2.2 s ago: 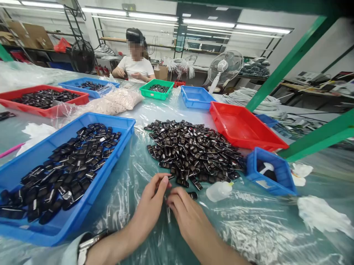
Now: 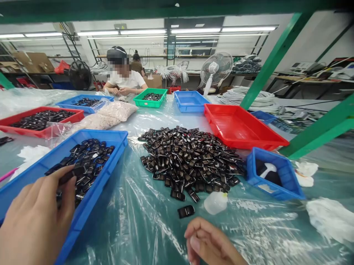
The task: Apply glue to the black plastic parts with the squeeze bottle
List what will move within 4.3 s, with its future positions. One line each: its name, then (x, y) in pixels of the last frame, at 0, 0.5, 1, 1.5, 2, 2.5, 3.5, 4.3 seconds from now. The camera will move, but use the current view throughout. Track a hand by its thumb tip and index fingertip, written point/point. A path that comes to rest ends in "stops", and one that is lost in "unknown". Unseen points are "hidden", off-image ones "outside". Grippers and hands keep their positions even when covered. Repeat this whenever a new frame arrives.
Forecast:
translucent glue squeeze bottle: (216, 202) (216, 202) (216, 202) (216, 204) (215, 205) (214, 207) (209, 226) (208, 228)
black plastic part: hidden hidden hidden (156, 188) (158, 195) (148, 206) (160, 211) (163, 220)

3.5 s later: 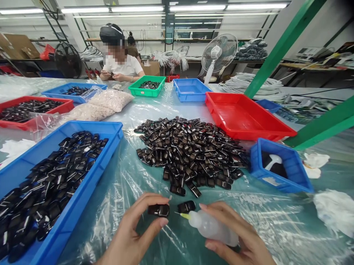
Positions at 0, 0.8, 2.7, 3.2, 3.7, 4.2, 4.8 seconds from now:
black plastic part: (159, 210) (162, 219) (162, 227) (163, 219) (163, 217) (165, 224) (165, 226)
left hand: (165, 213)/(168, 203) (169, 224)/(175, 216) (170, 231)/(173, 225) (163, 217)/(172, 211) (167, 218)/(171, 210) (168, 228)/(172, 214) (169, 230)/(172, 214)
right hand: (206, 236)/(200, 208) (203, 236)/(194, 211) unknown

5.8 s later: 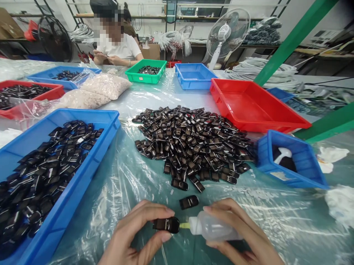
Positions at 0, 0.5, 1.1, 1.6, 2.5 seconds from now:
translucent glue squeeze bottle: (216, 227) (222, 197) stops
black plastic part: (166, 225) (143, 192) (149, 196) (154, 201) (159, 218)
left hand: (169, 229)/(174, 216) (142, 182)/(152, 194) (150, 187)/(153, 210) (153, 193)/(154, 215) (158, 204)/(162, 230)
right hand: (211, 236)/(203, 215) (219, 202)/(221, 188) (178, 196)/(167, 195) (172, 183)/(171, 188) (164, 215)/(168, 214)

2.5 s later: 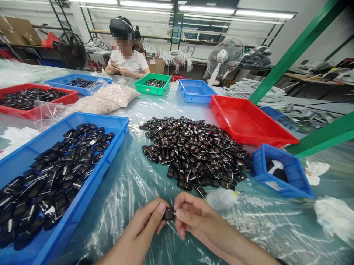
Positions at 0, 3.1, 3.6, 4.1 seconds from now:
right hand: (175, 209)/(176, 212) outside/(333, 166) unknown

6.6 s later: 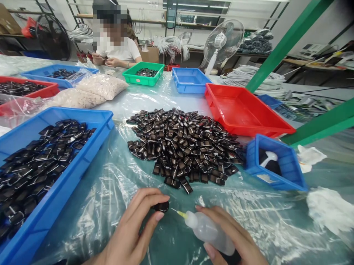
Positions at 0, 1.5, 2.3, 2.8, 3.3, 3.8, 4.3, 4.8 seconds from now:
black plastic part: (160, 206) (167, 218) (166, 218) (166, 216) (168, 212) stops
left hand: (157, 210)/(169, 202) (170, 224)/(178, 210) (170, 226)/(178, 212) (168, 224)/(175, 208) (161, 215)/(174, 202) (164, 216)/(176, 207) stops

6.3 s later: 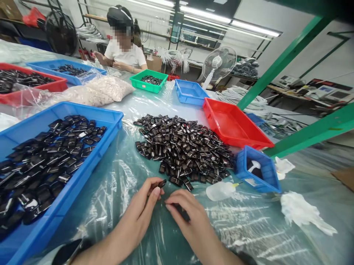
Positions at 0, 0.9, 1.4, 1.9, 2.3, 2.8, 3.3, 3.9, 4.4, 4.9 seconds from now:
translucent glue squeeze bottle: (221, 191) (221, 191) (221, 191) (221, 191) (219, 194) (215, 200) (215, 201) (214, 204) (211, 221) hidden
black plastic part: (159, 185) (177, 213) (178, 217) hidden hidden hidden hidden hidden hidden hidden
black plastic part: hidden hidden hidden hidden hidden (160, 181) (155, 186) (160, 189) (161, 197) (164, 201)
left hand: (159, 187)/(165, 184) (173, 214)/(182, 206) (174, 220)/(184, 210) (108, 166)/(91, 136) (164, 171)/(166, 166) (158, 182)/(159, 187) (145, 192)/(164, 183) (156, 194)/(166, 180) (160, 199)/(168, 192) (163, 202)/(169, 196)
right hand: (170, 202)/(165, 208) (188, 211)/(187, 214) (185, 215)/(180, 213) (244, 211)/(262, 203) (212, 195)/(211, 184) (208, 202)/(208, 189) (207, 204)/(206, 191) (207, 207)/(204, 190) (205, 224)/(205, 201) unknown

